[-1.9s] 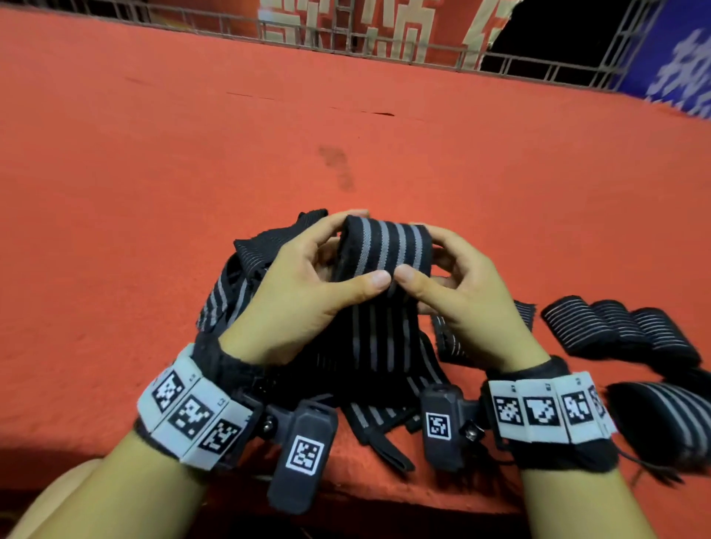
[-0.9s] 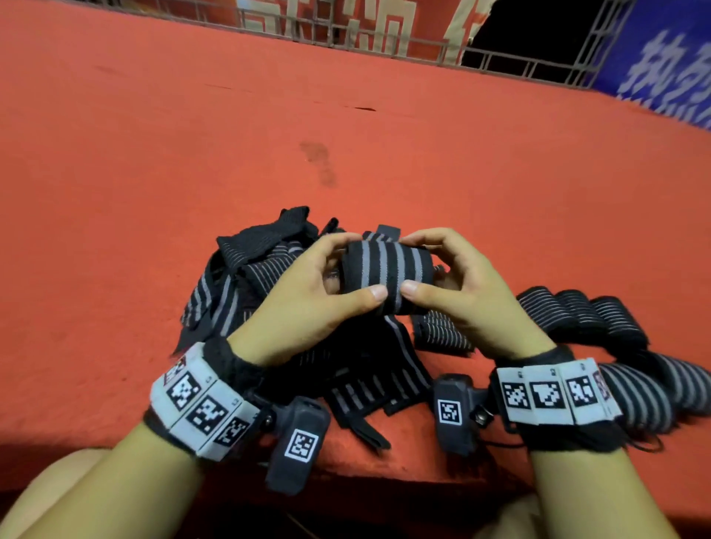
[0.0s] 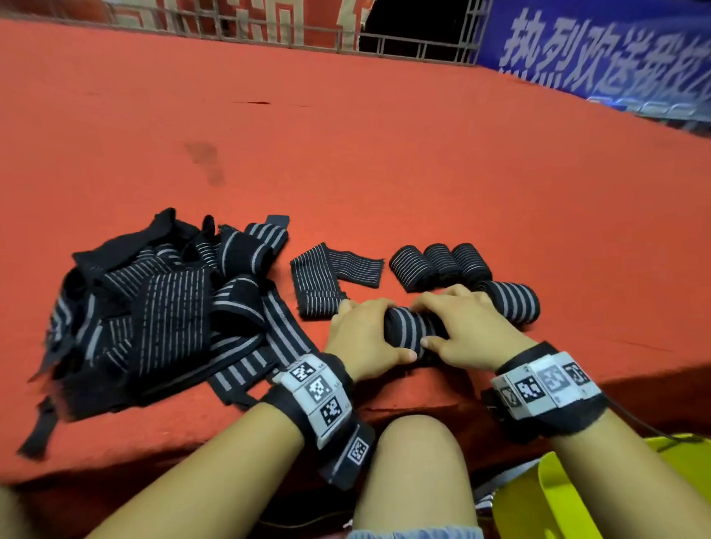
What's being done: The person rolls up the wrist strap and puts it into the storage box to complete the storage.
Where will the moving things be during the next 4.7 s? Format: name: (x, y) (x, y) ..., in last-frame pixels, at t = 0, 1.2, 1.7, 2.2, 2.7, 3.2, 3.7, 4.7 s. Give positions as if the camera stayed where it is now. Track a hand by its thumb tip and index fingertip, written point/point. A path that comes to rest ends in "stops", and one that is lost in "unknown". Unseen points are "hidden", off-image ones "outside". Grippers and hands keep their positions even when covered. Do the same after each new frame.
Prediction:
black wrist strap with wide grey stripes: (411, 330) (336, 318) stops
black wrist strap with thin stripes: (172, 320) (193, 286) (193, 292) (206, 296) (219, 301) (202, 306) (207, 289) (207, 317)
left hand: (417, 353)/(396, 304) (211, 300)/(199, 257) (184, 306)/(189, 279) (184, 297)/(177, 264) (204, 311)/(201, 286) (188, 310)/(175, 311) (158, 294)/(154, 283) (184, 304)/(185, 283)
right hand: (419, 338)/(409, 305) (262, 300)/(259, 284) (195, 270)/(212, 264) (216, 287)/(219, 255) (217, 294)/(207, 261) (209, 303)/(193, 277) (252, 280)/(235, 261) (205, 301)/(196, 286)

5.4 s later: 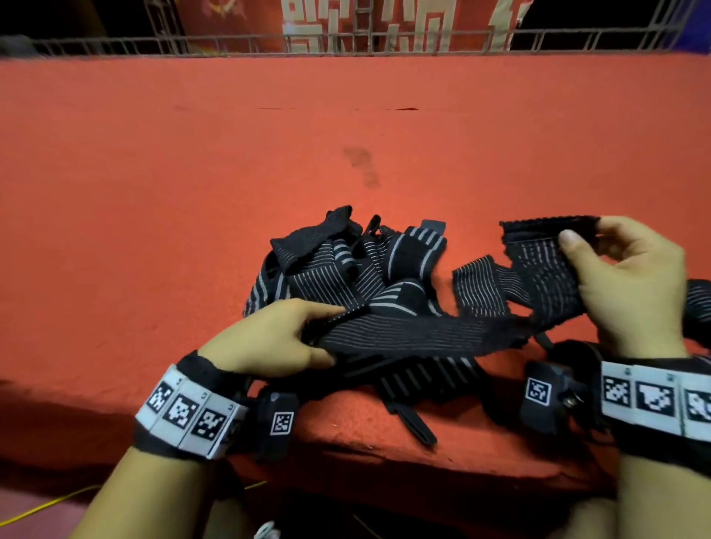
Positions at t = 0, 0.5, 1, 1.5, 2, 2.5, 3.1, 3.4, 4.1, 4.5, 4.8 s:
black wrist strap with thin stripes: (489, 328) (441, 356) (404, 256) (398, 272) (398, 280) (401, 286) (405, 290) (404, 266) (415, 85) (375, 83) (378, 60)
left hand: (334, 355)/(353, 307) (336, 317)/(341, 313) (365, 195)/(374, 178) (379, 236)/(370, 228) (379, 242)/(372, 240) (383, 249)/(373, 225) (391, 258)/(390, 236) (390, 234)/(379, 199) (289, 131)/(296, 135) (318, 105)/(321, 137) (344, 150)/(329, 121)
right hand: (570, 228)/(570, 224) (502, 243)/(504, 242) (472, 242)/(471, 241) (436, 251)/(416, 241) (436, 261)/(409, 250) (433, 255)/(430, 238) (437, 246)/(428, 257) (424, 249)/(417, 232) outside outside outside

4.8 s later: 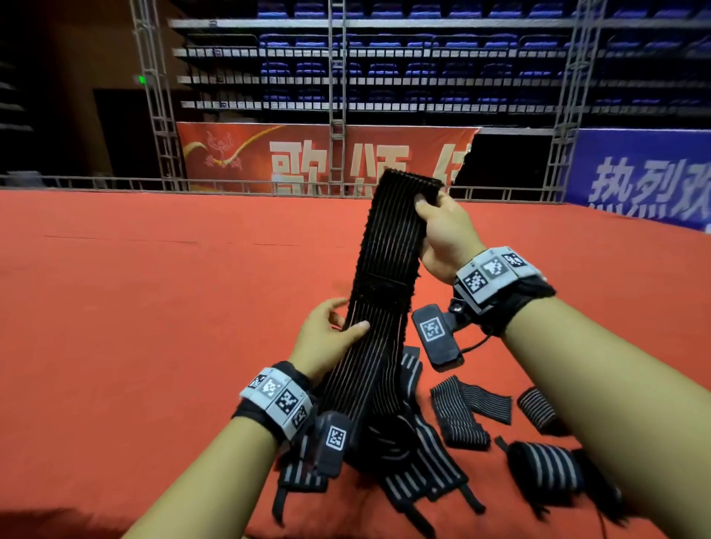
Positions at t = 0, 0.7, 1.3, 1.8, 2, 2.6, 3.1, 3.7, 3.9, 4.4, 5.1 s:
black wrist strap with thin stripes: (383, 283) (415, 280) (468, 296) (434, 271) (437, 268) (428, 310) (397, 361) (390, 390) (392, 394) stops
left hand: (364, 323)/(354, 305) (374, 382)/(371, 391) (314, 370)/(316, 369) (412, 351)/(396, 304) (402, 368)/(396, 366) (400, 410)/(386, 379) (383, 341)/(383, 336) (376, 366)/(382, 357) (381, 379)/(386, 365) (379, 377)/(381, 378) (379, 374)/(382, 384)
right hand: (415, 203)/(405, 193) (468, 200)/(464, 184) (512, 211)/(509, 189) (471, 204)/(461, 191) (473, 197)/(464, 185) (466, 248)/(466, 234) (407, 339)/(408, 328) (409, 369)/(398, 363) (401, 379)/(404, 367) (397, 394)/(399, 382) (399, 397)/(396, 383)

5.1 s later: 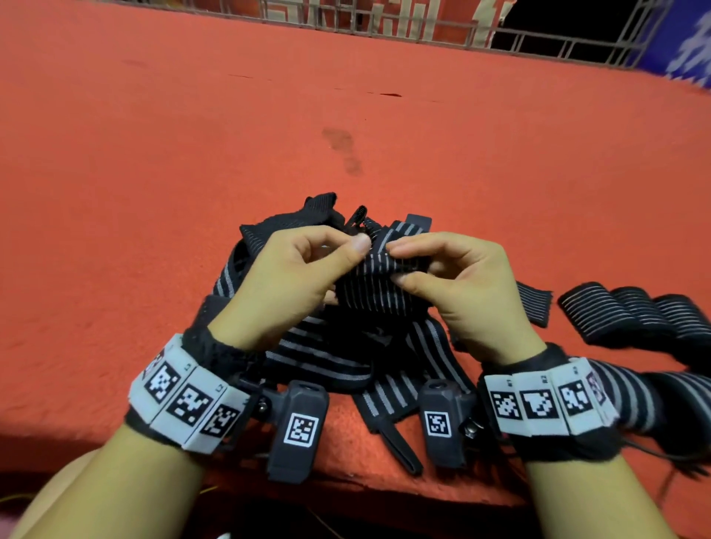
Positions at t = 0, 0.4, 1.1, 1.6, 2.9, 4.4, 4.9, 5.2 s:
black wrist strap with thin stripes: (381, 283) (380, 271) (381, 257) (370, 268) (390, 244) (373, 267) (380, 268) (380, 253)
left hand: (366, 239)/(370, 257) (367, 247)/(366, 233) (356, 235)/(369, 202) (360, 239)/(366, 217) (368, 280)/(378, 239) (370, 261)/(371, 234) (369, 230)/(371, 223) (371, 262)/(362, 232)
right hand: (397, 281)/(396, 258) (394, 265)/(397, 238) (396, 253)/(399, 229) (388, 271)/(388, 251) (419, 226)/(439, 192) (399, 249)/(396, 225) (391, 274)/(403, 240) (395, 246)/(405, 228)

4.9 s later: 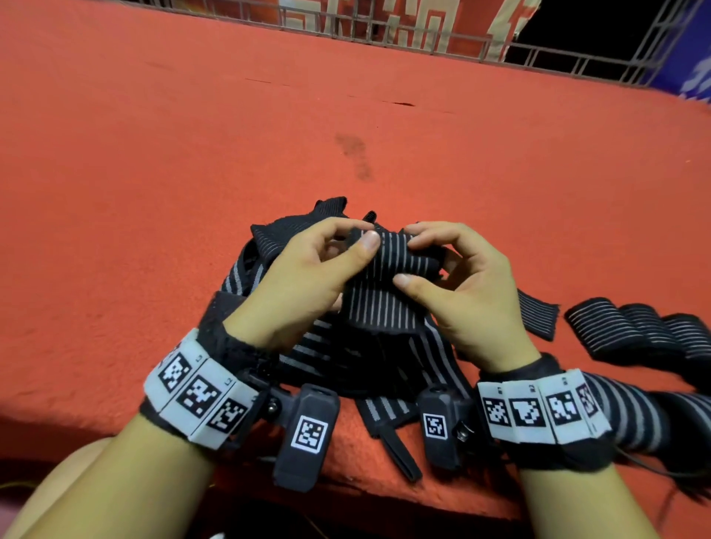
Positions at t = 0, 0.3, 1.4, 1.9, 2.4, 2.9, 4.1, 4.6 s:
black wrist strap with thin stripes: (389, 272) (390, 258) (580, 278) (602, 310) (598, 329) hidden hidden hidden
short black wrist strap with thin stripes: (537, 315) (537, 315) (537, 315) (535, 311) (553, 315) (568, 282) (463, 279) (508, 256)
left hand: (380, 235)/(382, 228) (380, 266)/(373, 236) (513, 320)/(531, 285) (499, 344)/(493, 325) (531, 278)/(527, 270) (501, 212)/(504, 246) (373, 271)/(362, 251) (453, 204)/(453, 212)
right hand: (399, 279)/(413, 246) (405, 251)/(415, 235) (558, 305)/(585, 273) (577, 323)/(610, 303) (573, 326)/(585, 298) (536, 278)/(552, 244) (543, 254)/(546, 200) (498, 242)/(502, 215)

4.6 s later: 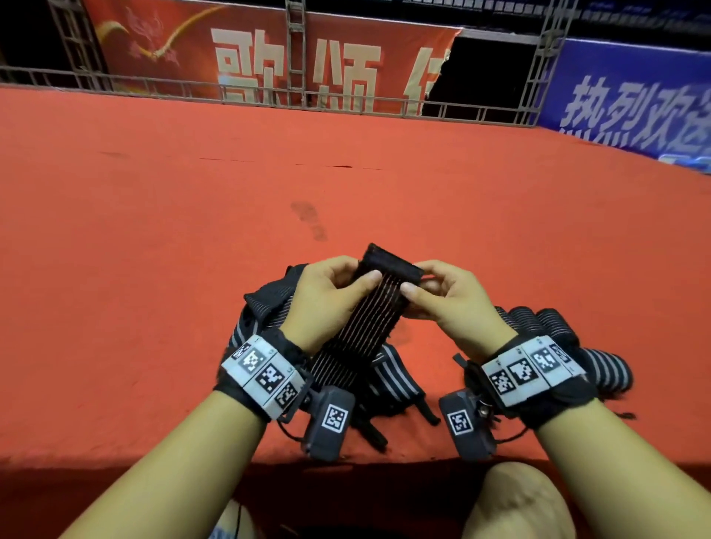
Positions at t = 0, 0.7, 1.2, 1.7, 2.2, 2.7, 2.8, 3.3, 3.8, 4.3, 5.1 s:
short black wrist strap with thin stripes: (369, 311) (457, 236) (415, 306) (381, 360) (348, 356) (306, 354) (308, 354) (388, 412) stops
dark ribbed wrist strap: (272, 295) (272, 295) (287, 283) (272, 273) (264, 287) (274, 296) (276, 297) (302, 341) (336, 334) (347, 295) (329, 311)
left hand: (374, 274)/(375, 278) (378, 350)/(361, 328) (273, 312)/(273, 307) (246, 284)/(250, 273) (259, 312)/(267, 284) (282, 351)/(299, 315) (281, 346)/(300, 316) (264, 327)/(286, 320) (233, 280)/(245, 272) (343, 271)/(338, 287) (306, 295)/(312, 306)
right hand: (401, 289)/(401, 275) (504, 173)/(511, 167) (435, 232)/(437, 229) (386, 300)/(392, 279) (336, 294)/(331, 272) (285, 316)/(290, 302) (299, 322)/(291, 311) (346, 318)/(336, 313) (388, 311)/(375, 301) (346, 309)/(333, 298) (349, 326)/(349, 297)

